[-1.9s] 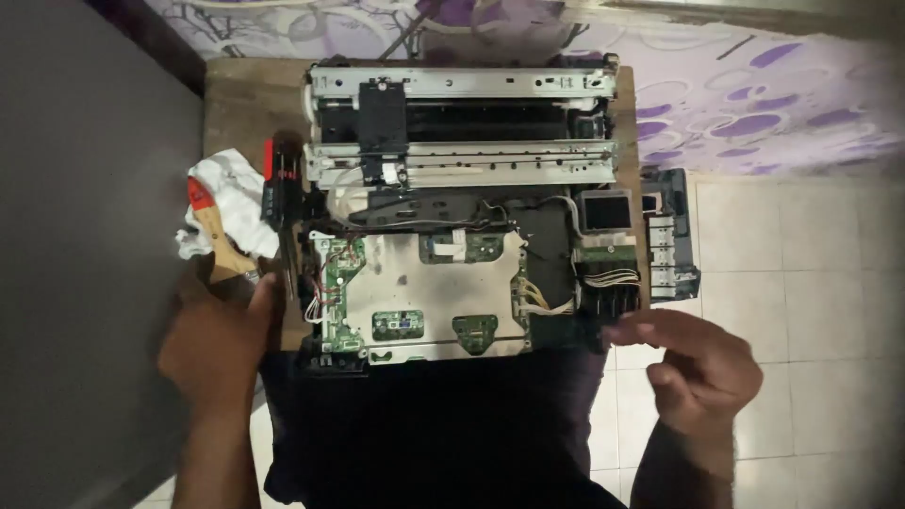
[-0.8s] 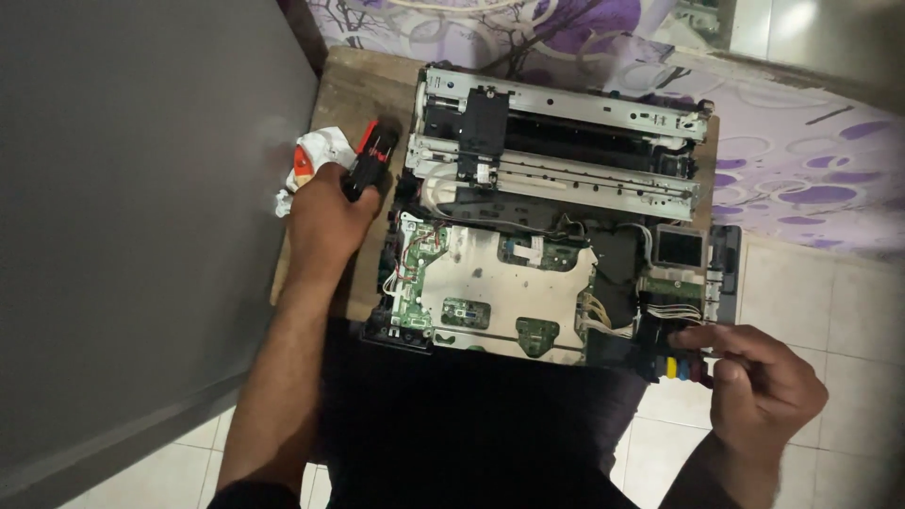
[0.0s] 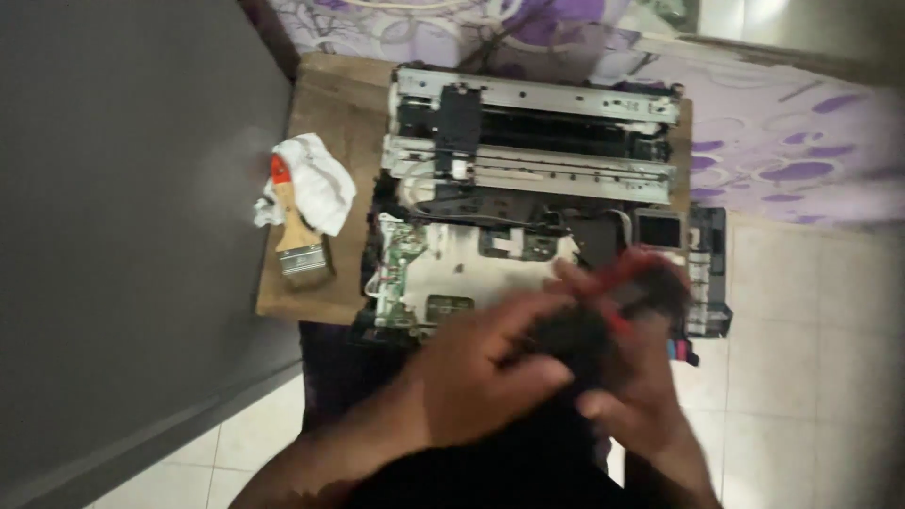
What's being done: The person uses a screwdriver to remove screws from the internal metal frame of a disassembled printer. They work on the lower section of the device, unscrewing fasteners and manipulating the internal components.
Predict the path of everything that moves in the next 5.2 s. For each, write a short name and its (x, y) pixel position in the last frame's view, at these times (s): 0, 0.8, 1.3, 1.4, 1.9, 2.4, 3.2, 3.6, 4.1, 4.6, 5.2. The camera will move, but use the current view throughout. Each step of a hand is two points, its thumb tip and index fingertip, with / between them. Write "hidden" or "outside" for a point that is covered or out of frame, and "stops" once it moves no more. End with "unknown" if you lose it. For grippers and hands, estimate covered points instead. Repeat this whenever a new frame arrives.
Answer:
black and red multi-bit screwdriver: (601, 318) (829, 315) (732, 238) (725, 233) (704, 228) (742, 235) (841, 319) (835, 326) (784, 279) (711, 241) (660, 240)
left hand: (557, 371)/(573, 305) (567, 329)/(575, 305) (555, 331)/(564, 325) (554, 331)/(561, 325) (552, 329)/(562, 327) (547, 329)/(548, 347) (603, 283)/(595, 265) (598, 290)/(597, 270) (589, 304)/(581, 245) (568, 283)/(566, 244) (565, 280)/(565, 245)
right hand: (589, 410)/(587, 271) (749, 323)/(775, 277) (660, 239)/(693, 217) (657, 236)/(688, 211) (641, 233)/(668, 209) (671, 235)/(700, 216) (731, 318)/(774, 274) (728, 329)/(770, 285) (689, 287)/(724, 250) (634, 258)/(664, 224) (590, 266)/(616, 223)

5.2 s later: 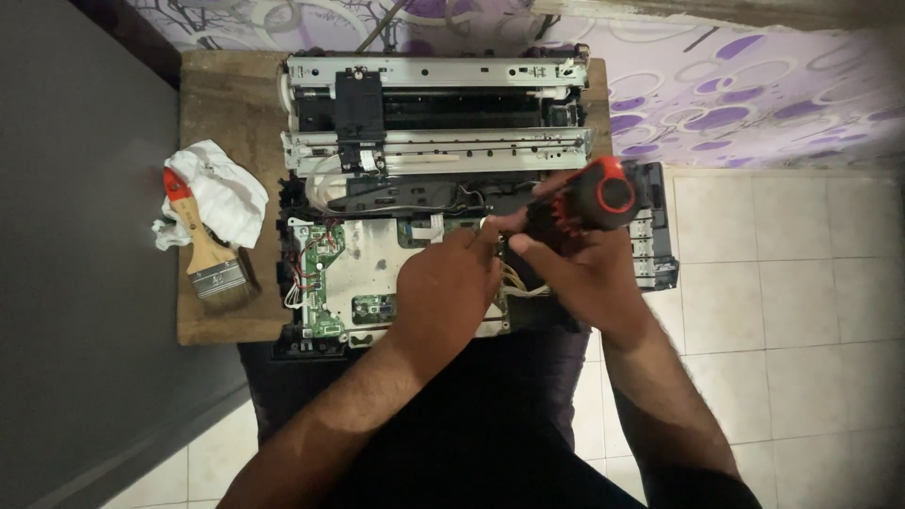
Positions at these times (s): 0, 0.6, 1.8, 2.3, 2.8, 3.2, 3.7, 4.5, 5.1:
black and red multi-bit screwdriver: (573, 209) (558, 190) (558, 189) (554, 199) (555, 200) (557, 202) stops
left hand: (497, 260)/(494, 224) (516, 248)/(504, 207) (523, 234)/(539, 206) (518, 235)/(509, 246) (521, 231)/(521, 251) (523, 232)/(513, 250) (529, 228)/(500, 260) (517, 227)/(499, 261) (513, 234)/(493, 256)
right hand: (509, 244)/(529, 197) (524, 227)/(546, 157) (492, 220)/(562, 162) (495, 222)/(524, 155) (529, 223)/(541, 166) (505, 243)/(546, 171) (519, 246)/(547, 176) (504, 241)/(551, 171) (526, 244)/(542, 161)

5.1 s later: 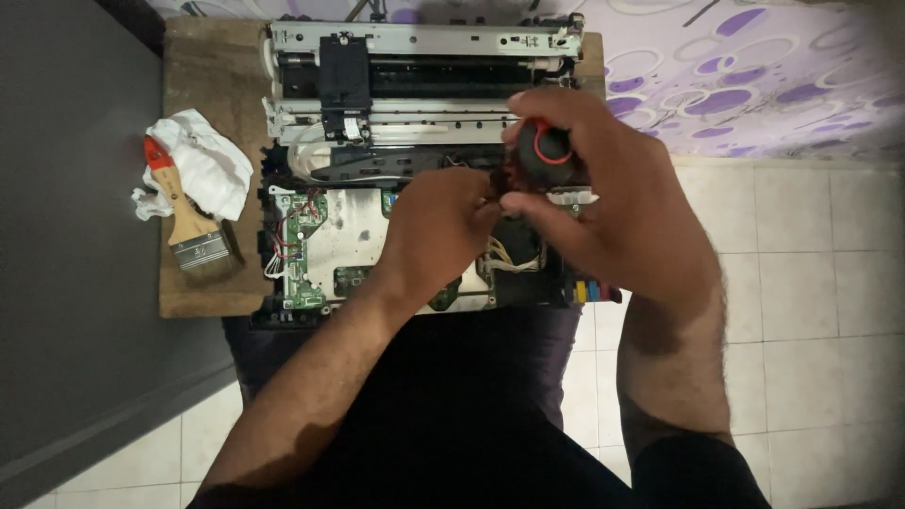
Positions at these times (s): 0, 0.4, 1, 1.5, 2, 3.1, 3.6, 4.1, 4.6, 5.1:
black and red multi-bit screwdriver: (534, 158) (536, 158) (560, 155) (549, 149) (554, 147) (546, 141) (547, 146) (539, 156) (551, 145) (520, 161)
left hand: (499, 200)/(478, 223) (496, 196)/(490, 231) (500, 197)/(497, 209) (510, 190)/(498, 208) (504, 192)/(474, 208) (500, 192)/(506, 172) (501, 195)/(498, 208) (500, 199)/(513, 202) (505, 196)/(503, 198) (502, 196)/(507, 206)
right hand: (505, 200)/(519, 106) (485, 195)/(531, 116) (483, 211)/(566, 82) (481, 177)/(542, 90) (522, 172)/(514, 95) (528, 181)/(534, 88) (530, 191)/(534, 92) (528, 193)/(509, 120) (538, 189)/(529, 94) (528, 192)/(483, 121)

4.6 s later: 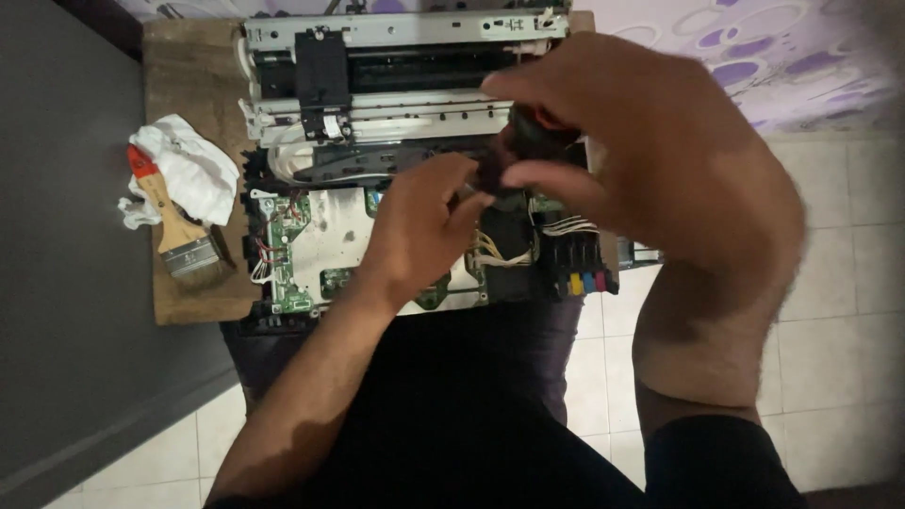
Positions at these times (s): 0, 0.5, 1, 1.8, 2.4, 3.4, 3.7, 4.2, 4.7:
black and red multi-bit screwdriver: (525, 140) (489, 159) (488, 150) (510, 144) (507, 145) (670, 169) (702, 174) (636, 173) (590, 154)
left hand: (488, 192)/(487, 194) (484, 192)/(489, 203) (478, 191)/(465, 216) (488, 196)/(481, 220) (475, 198)/(471, 222) (470, 221)/(469, 165) (470, 226)/(471, 178) (469, 229)/(470, 189) (456, 224)/(447, 170)
right hand: (515, 186)/(498, 87) (501, 190)/(446, 119) (479, 193)/(454, 99) (457, 178)/(509, 131) (443, 182)/(503, 119) (601, 185)/(740, 80) (656, 182)/(800, 101) (586, 193)/(679, 108) (543, 171)/(625, 89)

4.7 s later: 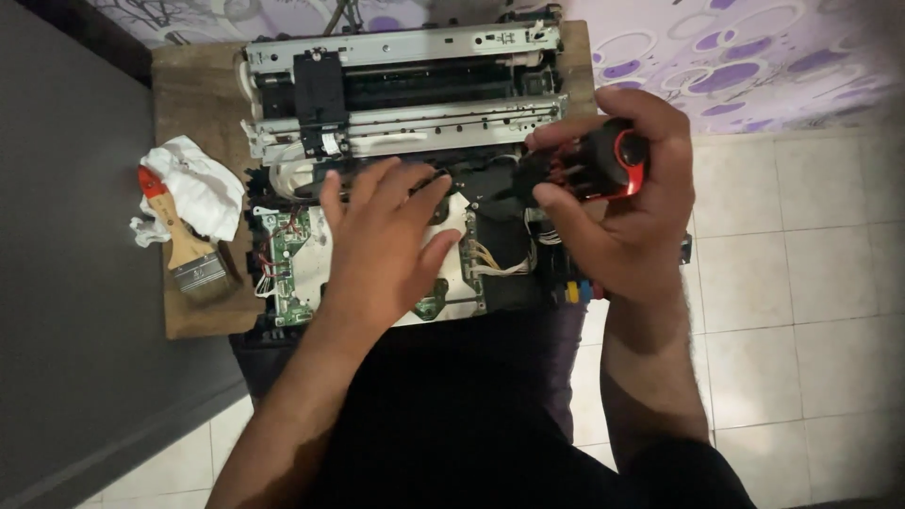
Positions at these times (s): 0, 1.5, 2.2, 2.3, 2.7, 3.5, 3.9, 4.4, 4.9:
black and red multi-bit screwdriver: (577, 167) (628, 271) (598, 282) (593, 282) (582, 276) (577, 291) (602, 320) (559, 301) (548, 298)
left hand: (454, 235)/(445, 183) (496, 251)/(492, 233) (492, 258)/(486, 241) (493, 259)/(486, 242) (492, 260)/(490, 251) (502, 298)/(493, 279) (479, 344)/(482, 280) (469, 327)/(475, 297) (469, 331)/(476, 295)
right hand: (534, 184)/(607, 104) (590, 293)/(747, 192) (562, 308)/(705, 204) (558, 306)/(688, 205) (542, 293)/(686, 186) (528, 306)/(556, 247) (556, 346)/(584, 276) (522, 321)/(536, 267) (502, 318)/(518, 264)

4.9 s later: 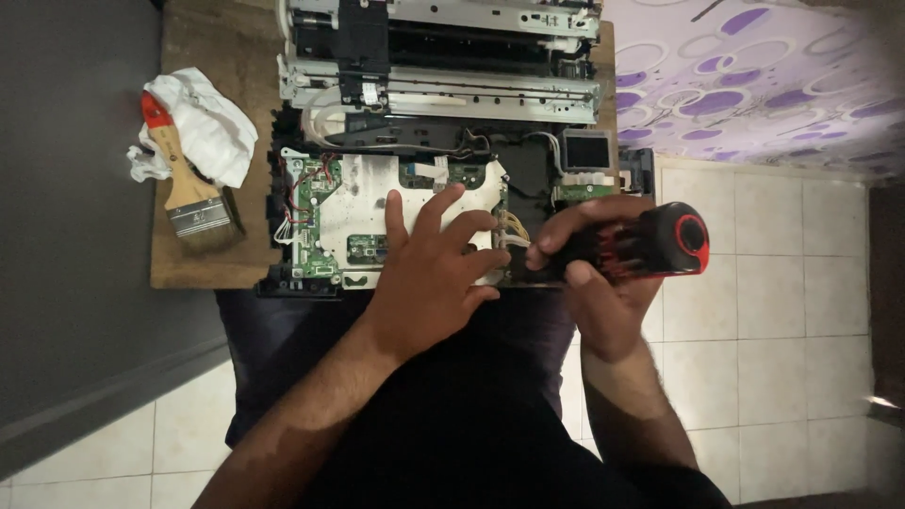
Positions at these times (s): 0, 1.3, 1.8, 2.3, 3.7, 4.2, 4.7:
black and red multi-bit screwdriver: (622, 247) (577, 255) (578, 249) (598, 247) (587, 243) (596, 243) (605, 238)
left hand: (490, 299)/(504, 263) (522, 279)/(530, 257) (545, 269)/(497, 278) (550, 269)/(529, 276) (539, 273)/(534, 263) (561, 278)/(525, 279) (548, 275)/(537, 274)
right hand: (575, 264)/(589, 216) (520, 303)/(576, 164) (536, 291)/(568, 194) (566, 280)/(582, 209) (539, 289)/(571, 173) (563, 271)/(581, 165) (564, 281)/(607, 167)

